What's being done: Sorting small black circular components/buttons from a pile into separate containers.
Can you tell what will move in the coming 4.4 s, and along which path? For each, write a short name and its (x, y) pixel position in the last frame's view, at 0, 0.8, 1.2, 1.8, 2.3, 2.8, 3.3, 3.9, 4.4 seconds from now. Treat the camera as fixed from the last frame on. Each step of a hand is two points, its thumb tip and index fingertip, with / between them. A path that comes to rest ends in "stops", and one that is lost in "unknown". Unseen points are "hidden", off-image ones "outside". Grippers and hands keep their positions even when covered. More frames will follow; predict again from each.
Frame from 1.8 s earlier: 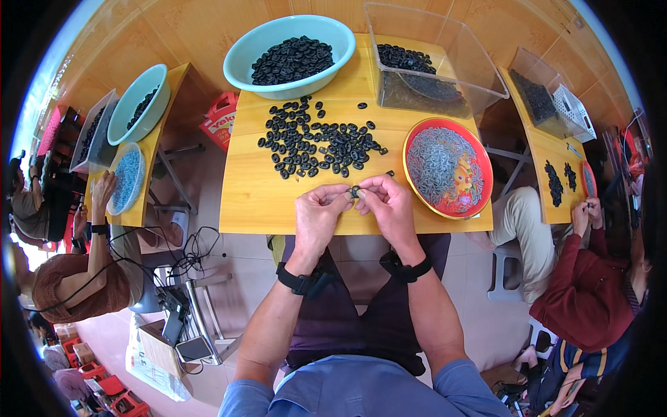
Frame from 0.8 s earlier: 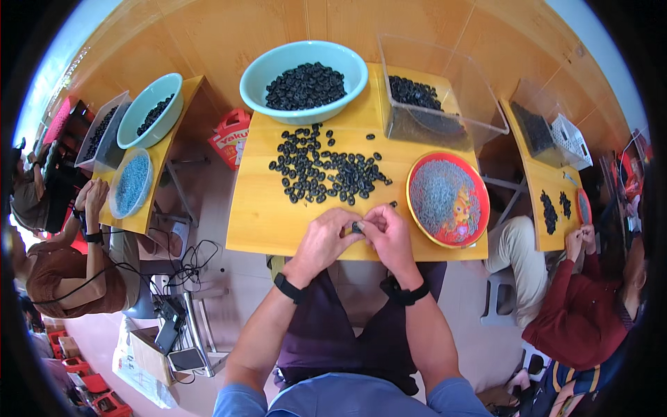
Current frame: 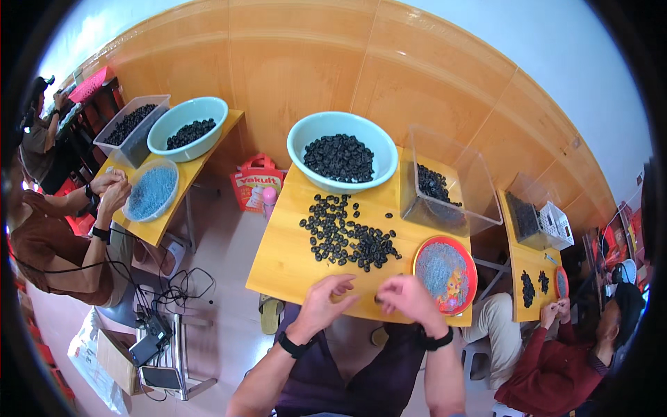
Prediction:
black oval cord lock: (378, 299) hidden hidden hidden hidden hidden (403, 234) stops
small black plunger: (400, 276) (400, 276) (400, 276) (400, 276) (400, 276) (400, 276) (400, 276) (389, 283) (367, 292)
black oval cord lock: hidden hidden (301, 348) hidden hidden hidden (347, 278) (362, 271) hidden
left hand: (359, 296)/(356, 279) (267, 367)/(266, 363) (282, 385)/(282, 386) (301, 348)/(300, 341) (277, 356)/(277, 349) (231, 322)/(229, 317) (347, 281)/(347, 274) (361, 277)/(361, 269) (363, 283)/(365, 282)
right hand: (380, 295)/(378, 295) (383, 291)/(383, 287) (397, 293)/(397, 289) (387, 312)/(386, 309) (377, 308)/(376, 302) (368, 291)/(394, 265) (381, 287)/(400, 266) (388, 285)/(393, 286) (371, 296)/(373, 292)

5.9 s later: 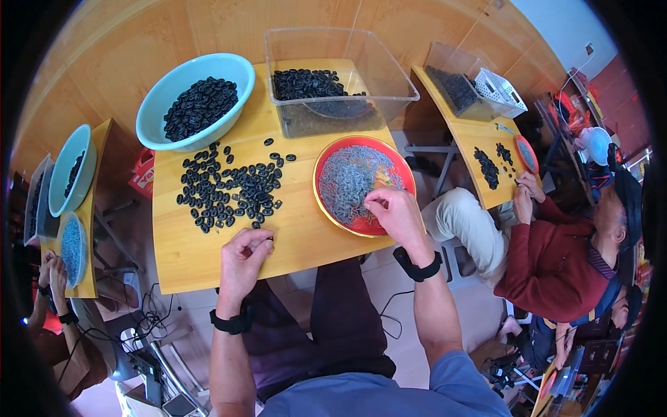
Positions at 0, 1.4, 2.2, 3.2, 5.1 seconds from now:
small black plunger: (271, 239) (271, 233) (272, 234) (255, 223) hidden
left hand: (270, 243)/(271, 235) (270, 237)/(271, 229) (270, 238)/(272, 230) (253, 227)/(252, 217) (263, 226)/(263, 222)
right hand: (368, 204)/(370, 202) (282, 231)/(280, 230) (281, 233)/(283, 233) (289, 229)/(285, 218) (274, 223)/(273, 221)

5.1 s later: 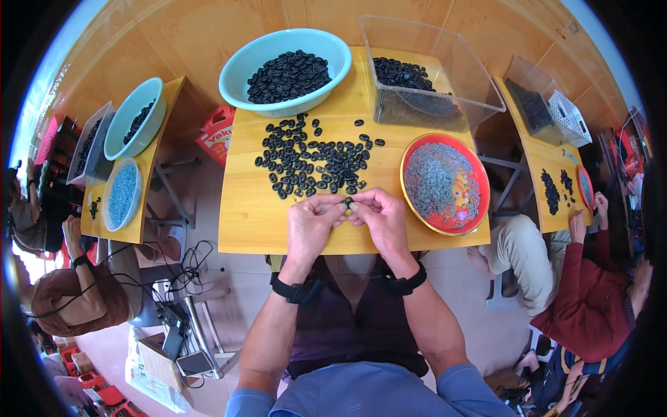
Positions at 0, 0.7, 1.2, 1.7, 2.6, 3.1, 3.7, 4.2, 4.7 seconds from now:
black oval cord lock: (348, 201) (350, 216) (349, 224) (331, 114) hidden hidden hidden hidden hidden
small black plunger: hidden hidden hidden hidden (360, 194) (345, 210) (334, 211) (339, 211) (340, 211)
left hand: (342, 203)/(342, 200) (354, 225)/(352, 207) (352, 228)/(351, 220) (320, 195)/(320, 186) (338, 210)/(336, 204) (343, 215)/(340, 205) (331, 214)/(329, 207) (336, 214)/(333, 208) (337, 214)/(335, 210)
right hand: (354, 202)/(353, 200) (354, 213)/(357, 202) (352, 219)/(358, 212) (357, 138)/(351, 130) (367, 198)/(363, 189) (349, 208)/(352, 202) (351, 217)/(351, 213) (440, 214)/(437, 211) (439, 211)/(439, 209)

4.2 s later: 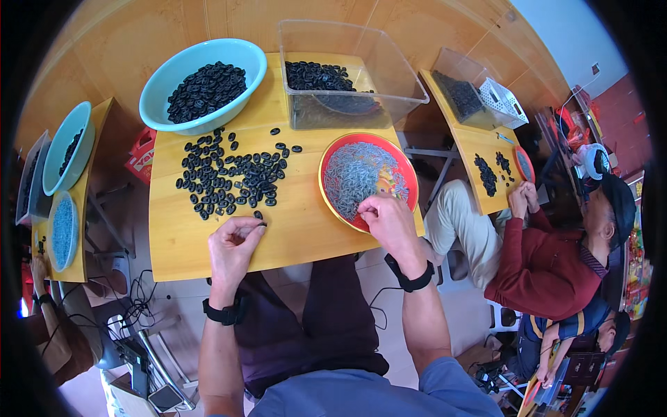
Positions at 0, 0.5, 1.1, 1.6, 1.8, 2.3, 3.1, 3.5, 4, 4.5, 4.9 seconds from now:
small black plunger: (264, 224) (264, 224) (263, 224) (268, 221) (270, 222) (271, 224) (271, 222) (263, 217) (243, 209) (243, 209) (256, 214)
left hand: (261, 228)/(257, 222) (262, 228)/(259, 224) (262, 229)/(260, 223) (264, 227)/(262, 219) (267, 227)/(265, 219) (269, 228)/(265, 221) (267, 226)/(265, 219) (263, 224)/(263, 217) (242, 214)/(240, 206) (242, 213)/(240, 207) (253, 218)/(252, 210)
right hand: (368, 213)/(365, 211) (366, 211)/(367, 208) (378, 203)/(380, 203) (283, 225)/(281, 220) (281, 223)/(281, 214) (280, 224)/(282, 216) (280, 224)/(279, 220) (276, 219)/(275, 217) (267, 218)/(270, 211) (263, 225)/(265, 216) (265, 224)/(270, 222)

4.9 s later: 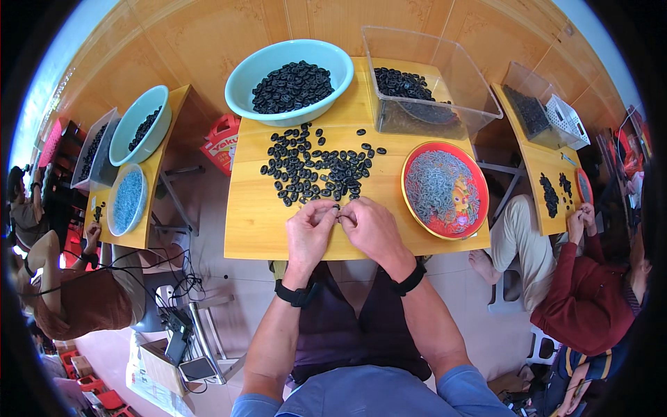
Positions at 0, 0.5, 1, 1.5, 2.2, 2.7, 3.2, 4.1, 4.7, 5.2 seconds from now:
black oval cord lock: (340, 215) (343, 222) (351, 215) (355, 213) (360, 207) (358, 210) (354, 211) (354, 211) (353, 219) (349, 221)
small black plunger: (336, 207) (335, 207) (339, 209) (344, 210) (348, 213) (347, 213) hidden hidden hidden hidden
left hand: (333, 210)/(332, 203) (331, 209)/(331, 204) (335, 211)/(335, 206) (342, 213)/(341, 206) (345, 216)/(344, 210) (345, 215)/(344, 210) (346, 216)/(346, 210) (348, 216)/(347, 212) (353, 228)/(350, 212) (354, 228)/(350, 216)
right hand: (344, 218)/(349, 216) (346, 225)/(349, 216) (353, 215)/(356, 209) (356, 217)/(356, 208) (365, 211)/(359, 201) (364, 212)/(358, 203) (363, 215)/(356, 207) (361, 214)/(355, 207) (359, 217)/(359, 205) (358, 219)/(357, 208)

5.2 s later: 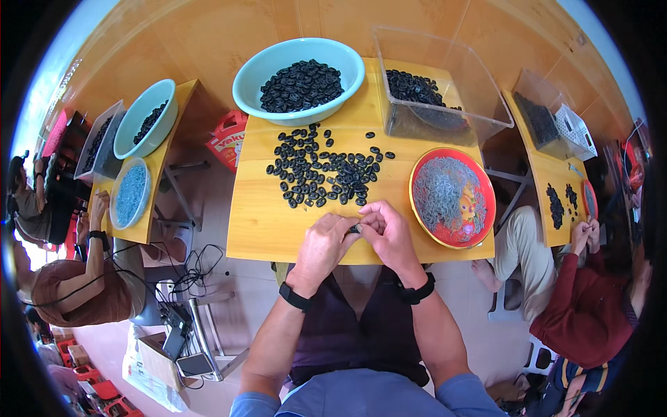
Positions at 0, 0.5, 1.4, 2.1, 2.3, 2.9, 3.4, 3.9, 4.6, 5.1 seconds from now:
black oval cord lock: (354, 228) (359, 236) (290, 61) hidden hidden hidden hidden hidden hidden hidden
left hand: (358, 235)/(355, 222) (361, 242)/(357, 230) (348, 218)/(346, 208) (340, 213)/(339, 207) (339, 214)/(339, 208) (342, 220)/(342, 212) (335, 222)/(335, 218) (337, 225)/(337, 220) (341, 226)/(339, 221) (342, 225)/(343, 215)
right hand: (363, 225)/(362, 214) (363, 234)/(365, 223) (377, 113)/(373, 97) (388, 202)/(381, 188) (382, 197)/(381, 190) (354, 217)/(355, 212) (360, 227)/(360, 224) (476, 225)/(475, 225) (467, 230)/(465, 229) (467, 226)/(464, 219)

